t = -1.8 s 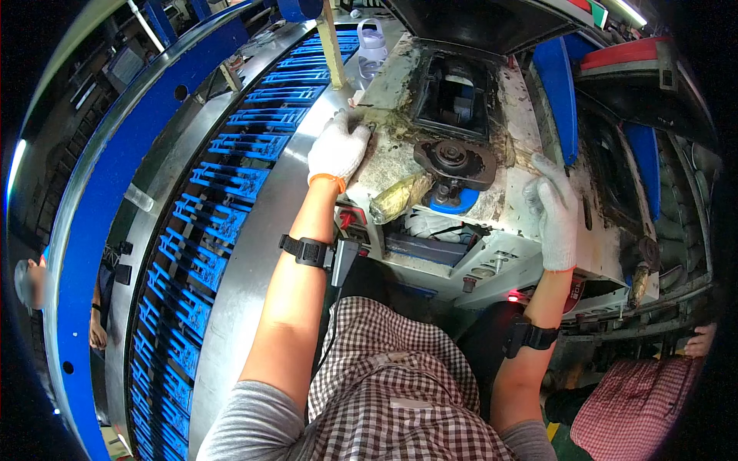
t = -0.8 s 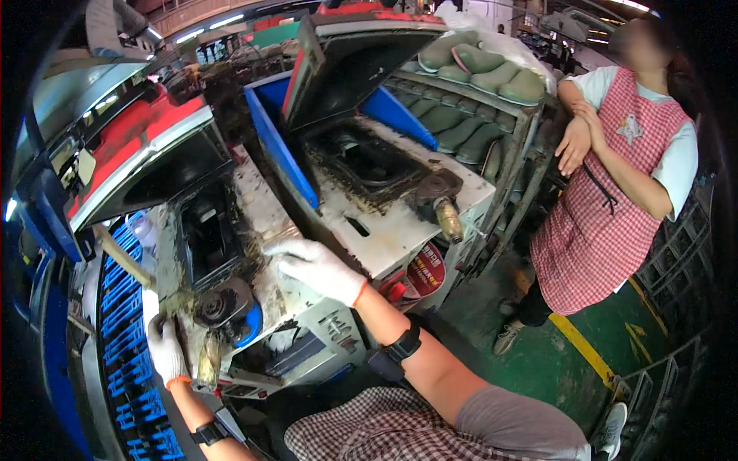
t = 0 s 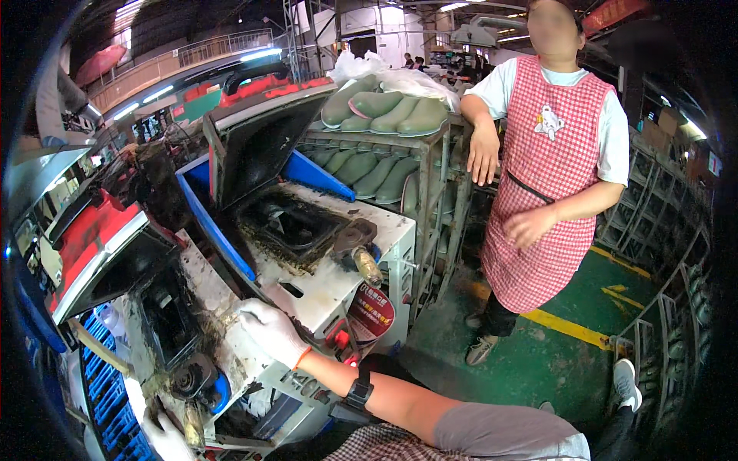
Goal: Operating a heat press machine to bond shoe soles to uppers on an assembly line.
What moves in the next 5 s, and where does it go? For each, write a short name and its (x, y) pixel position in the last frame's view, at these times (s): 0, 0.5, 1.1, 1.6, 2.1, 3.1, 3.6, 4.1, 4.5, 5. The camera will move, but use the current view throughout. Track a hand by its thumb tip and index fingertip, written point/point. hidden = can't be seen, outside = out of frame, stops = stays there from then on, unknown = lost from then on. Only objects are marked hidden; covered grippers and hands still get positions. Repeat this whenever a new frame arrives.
left hand: (157, 416)/(146, 409) (316, 456)/(299, 445) (334, 437)/(340, 436) stops
right hand: (243, 316)/(239, 311) (315, 387)/(303, 374) (348, 377)/(339, 378) (346, 379)/(337, 380) unknown

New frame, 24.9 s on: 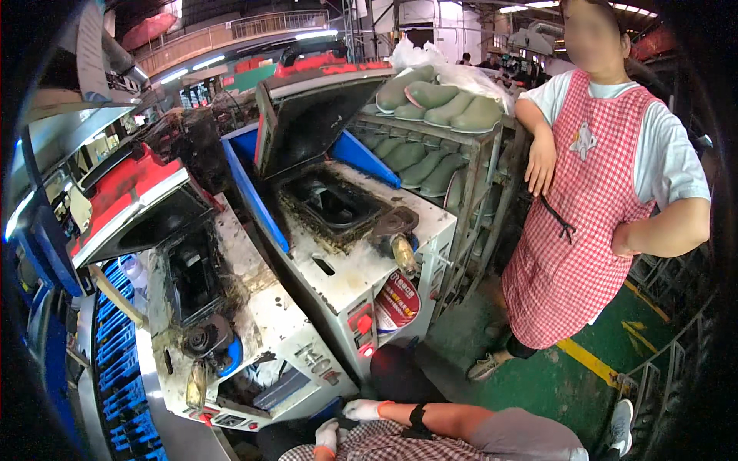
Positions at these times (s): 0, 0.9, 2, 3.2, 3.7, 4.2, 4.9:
black shoe: hidden hidden hidden (163, 373) (197, 258) (184, 275) hidden
red press lid: (141, 207) (141, 207) (141, 207) (141, 207) (141, 207) (145, 200) (193, 262)
right hand: (345, 416)/(343, 416) (351, 417)/(345, 415) (365, 407)/(359, 407) (184, 403)/(169, 341) (178, 249)/(191, 226) (182, 291)/(190, 260) (216, 398)/(200, 397)

